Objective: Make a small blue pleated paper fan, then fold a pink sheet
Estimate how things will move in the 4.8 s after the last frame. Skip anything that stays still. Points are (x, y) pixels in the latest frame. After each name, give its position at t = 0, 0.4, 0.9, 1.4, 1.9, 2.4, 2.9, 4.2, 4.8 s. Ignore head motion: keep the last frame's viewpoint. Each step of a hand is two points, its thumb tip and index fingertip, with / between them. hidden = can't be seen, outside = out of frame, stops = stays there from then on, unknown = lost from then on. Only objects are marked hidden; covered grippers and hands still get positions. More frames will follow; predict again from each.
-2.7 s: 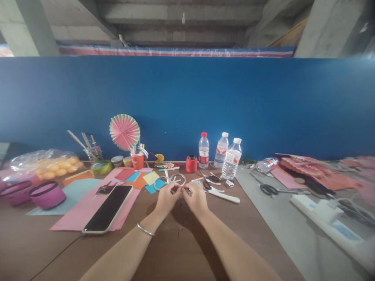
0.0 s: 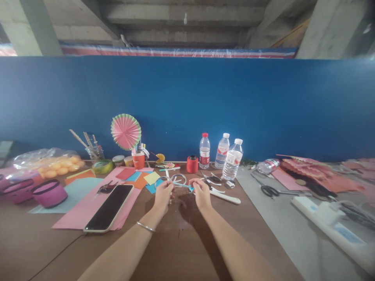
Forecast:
left hand: (174, 186)/(174, 186) (175, 182)/(176, 183) (180, 186)/(180, 187) (182, 187)/(181, 189) (181, 187)/(181, 187) (181, 186)/(182, 187) (178, 184)/(179, 186) (179, 184)/(180, 185) (179, 183)/(177, 180)
right hand: (194, 184)/(189, 184) (184, 189)/(183, 191) (185, 187)/(186, 189) (185, 189)/(187, 192) (185, 190)/(185, 192) (183, 189)/(185, 192) (182, 190)/(183, 192) stops

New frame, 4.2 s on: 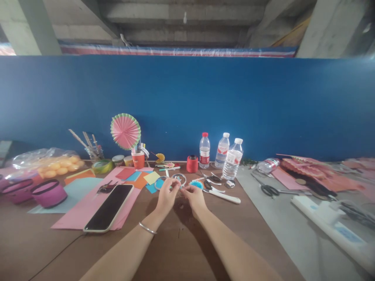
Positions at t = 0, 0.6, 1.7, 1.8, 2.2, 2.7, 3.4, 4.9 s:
small blue pleated paper fan: (197, 185) (197, 185) (197, 185) (197, 185) (197, 185) (197, 185) (187, 191) (179, 184)
narrow light blue folded paper strip: (180, 187) (179, 186) (178, 188) (179, 188) (179, 186) (203, 177) (190, 180) (187, 185)
left hand: (179, 183)/(180, 185) (179, 183)/(177, 180) (178, 182)/(176, 179) (179, 182)/(177, 179) (179, 185)/(179, 181) (188, 196)/(188, 188) (187, 196)/(188, 190) (179, 187)/(181, 181)
right hand: (182, 189)/(182, 192) (180, 189)/(181, 192) (183, 185)/(180, 187) (181, 187)/(178, 189) (180, 190)/(181, 192) (201, 179)/(201, 179) (195, 182)/(195, 182) (187, 186)/(187, 186)

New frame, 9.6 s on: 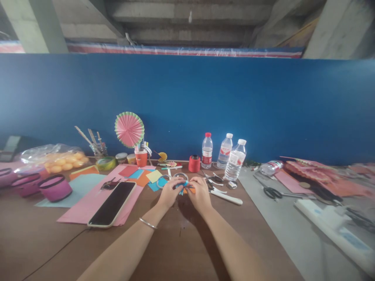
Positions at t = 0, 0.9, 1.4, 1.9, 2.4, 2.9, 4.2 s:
small blue pleated paper fan: (183, 186) (184, 180) (183, 179) (182, 178) (181, 178) (181, 179) (188, 178)
left hand: (183, 186)/(187, 182) (182, 184)/(179, 173) (183, 184)/(182, 180) (182, 183)/(181, 177) (180, 184)/(179, 178) (181, 184)/(180, 178) (171, 176)/(172, 172)
right hand: (188, 188)/(188, 187) (192, 186)/(190, 186) (189, 186)/(188, 186) (189, 187)/(186, 183) (186, 189)/(183, 185) (186, 190)/(182, 185) (193, 184)/(191, 180)

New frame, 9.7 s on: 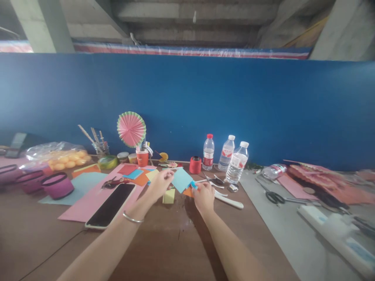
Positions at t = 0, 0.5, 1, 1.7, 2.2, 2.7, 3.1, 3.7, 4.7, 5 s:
light blue paper square: (181, 180) (182, 191) (179, 191) (179, 193) (177, 191) (178, 191) (178, 191) stops
left hand: (173, 177)/(174, 176) (178, 187)/(176, 188) (179, 186)/(179, 183) (181, 192)/(179, 185) (181, 194)/(182, 186) (181, 192)/(182, 187) (181, 191)/(183, 188) (181, 192)/(183, 188) (179, 189)/(180, 186) (179, 189)/(180, 186)
right hand: (194, 188)/(193, 186) (189, 189)/(188, 188) (185, 195)/(183, 191) (183, 190)/(183, 191) (184, 190)/(183, 190) (184, 190)/(183, 190) (185, 189)/(183, 191) (184, 189)/(183, 190) (187, 188)/(185, 188) (187, 188)/(186, 188)

